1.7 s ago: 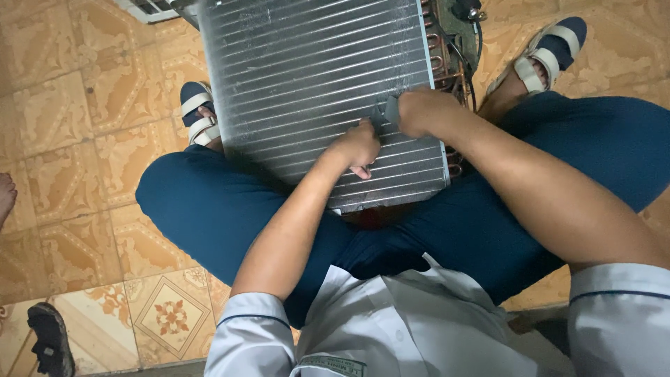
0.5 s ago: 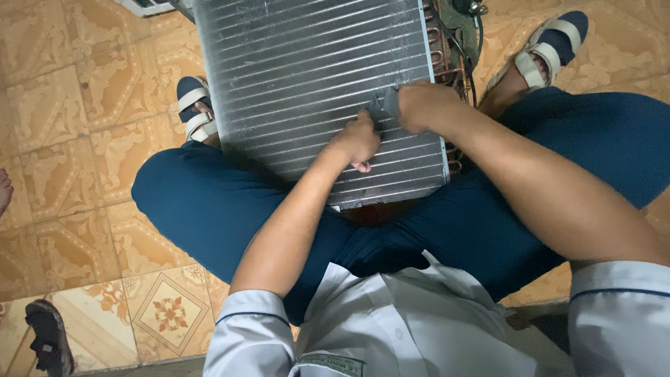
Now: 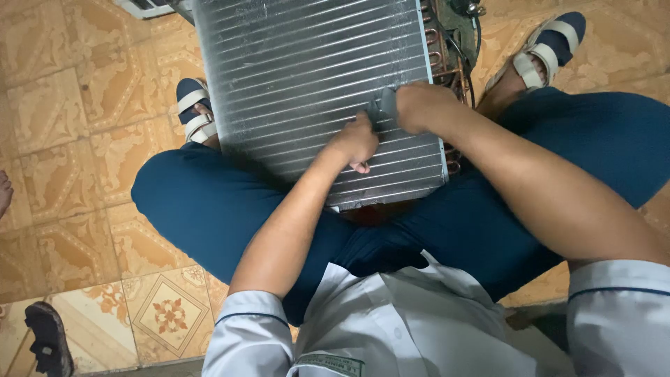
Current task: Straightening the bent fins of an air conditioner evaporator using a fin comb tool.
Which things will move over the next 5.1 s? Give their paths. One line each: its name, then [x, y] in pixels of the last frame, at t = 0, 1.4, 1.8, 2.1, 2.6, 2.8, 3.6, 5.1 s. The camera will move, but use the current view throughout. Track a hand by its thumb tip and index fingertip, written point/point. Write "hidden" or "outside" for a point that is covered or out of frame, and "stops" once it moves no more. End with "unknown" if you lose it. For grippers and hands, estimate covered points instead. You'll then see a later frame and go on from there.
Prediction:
gray fin comb tool: [390, 103] [398, 115] [396, 118] [395, 116] [397, 116] [397, 111] [396, 99] [390, 99]
dark flat metal blade tool: [373, 113] [371, 120] [370, 125] [359, 120] [364, 120] [364, 116] [365, 116] [366, 110]
left hand: [372, 140]/[366, 131] [362, 142]/[358, 131] [354, 139]/[354, 132] [339, 140]/[342, 128] [345, 143]/[346, 124] [347, 138]/[350, 110] [349, 150]/[354, 138] [357, 143]/[351, 108]
right hand: [413, 115]/[413, 119] [418, 105]/[419, 113] [411, 117]/[411, 110] [411, 114]/[416, 115] [415, 109]/[412, 115] [405, 103]/[409, 111] [415, 107]/[414, 111] [406, 120]/[414, 117]

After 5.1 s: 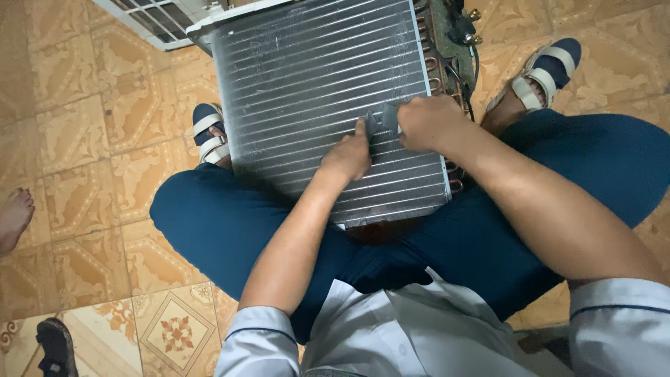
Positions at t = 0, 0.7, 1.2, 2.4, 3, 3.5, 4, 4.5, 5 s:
left hand: [361, 159]/[356, 126] [368, 156]/[357, 145] [369, 150]/[358, 141] [378, 151]/[362, 136] [389, 152]/[367, 130] stops
right hand: [408, 138]/[416, 134] [404, 137]/[414, 134] [404, 137]/[413, 134] [403, 138]/[411, 137] [402, 140]/[409, 139] [394, 126]/[403, 133] [395, 121]/[394, 120] [408, 114]/[412, 115] [401, 117]/[408, 121]

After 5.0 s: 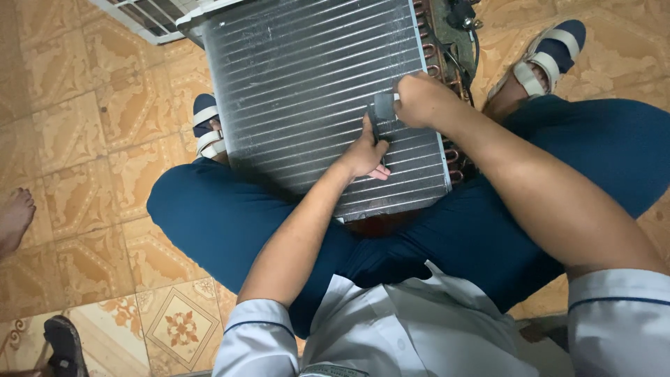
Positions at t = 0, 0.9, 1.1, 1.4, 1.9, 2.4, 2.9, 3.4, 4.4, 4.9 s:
right hand: [399, 106]/[407, 109] [400, 99]/[410, 108] [402, 106]/[408, 112] [400, 108]/[405, 111] [401, 106]/[402, 101] [400, 110]/[408, 117] [403, 109]/[407, 113] [397, 109]/[403, 125] [381, 103]/[383, 108] [398, 92]/[400, 100]

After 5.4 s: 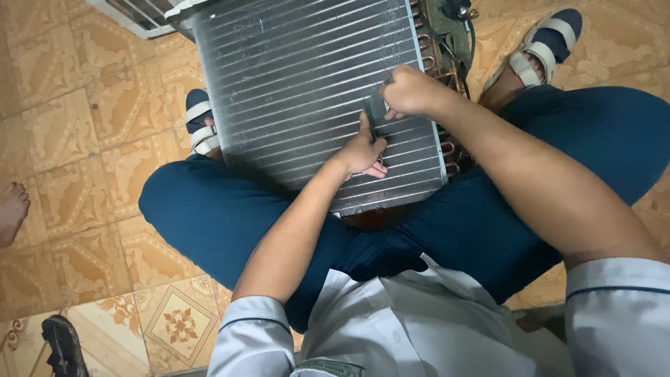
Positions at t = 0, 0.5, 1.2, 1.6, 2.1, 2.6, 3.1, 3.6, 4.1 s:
right hand: [391, 91]/[395, 92] [390, 96]/[396, 93] [381, 101]/[391, 94] [386, 99]/[392, 118] [390, 102]/[394, 119] [386, 104]/[395, 121] [381, 104]/[393, 109] [390, 102]/[397, 93] [390, 103]/[394, 113]

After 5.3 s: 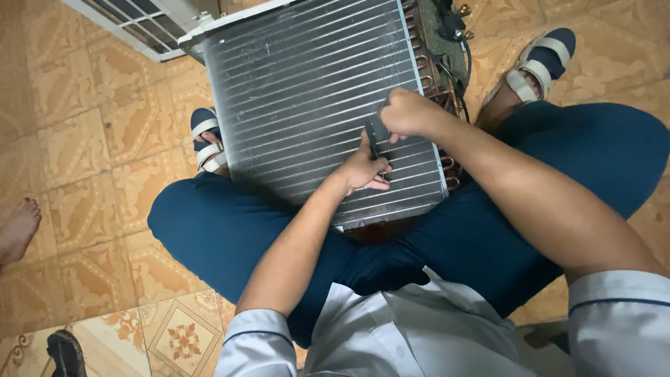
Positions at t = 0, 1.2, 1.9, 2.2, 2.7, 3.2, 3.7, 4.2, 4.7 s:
gray fin comb tool: [380, 126] [379, 127] [383, 105] [380, 109] stops

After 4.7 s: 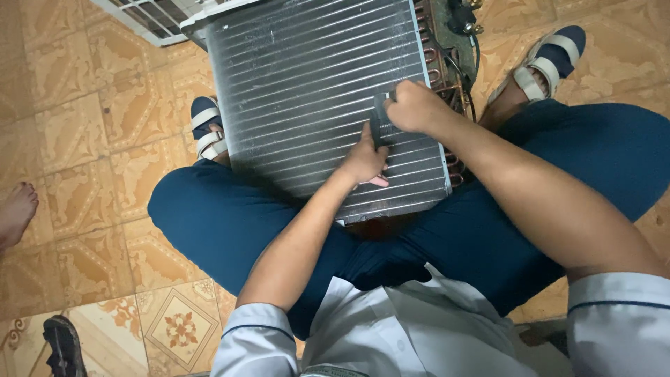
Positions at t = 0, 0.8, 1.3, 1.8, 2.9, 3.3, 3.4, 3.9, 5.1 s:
left hand: [385, 149]/[367, 127] [383, 148]/[366, 123] [384, 150]/[367, 128] [385, 153]/[369, 132] [383, 158]/[370, 140] [380, 152]/[365, 134] stops
right hand: [392, 102]/[400, 107] [387, 105]/[400, 112] [389, 109]/[399, 122] [389, 109]/[402, 126] [396, 113]/[399, 126] [394, 110]/[397, 123] [395, 110]/[397, 125] [396, 110]/[397, 124] [394, 112]/[398, 131]

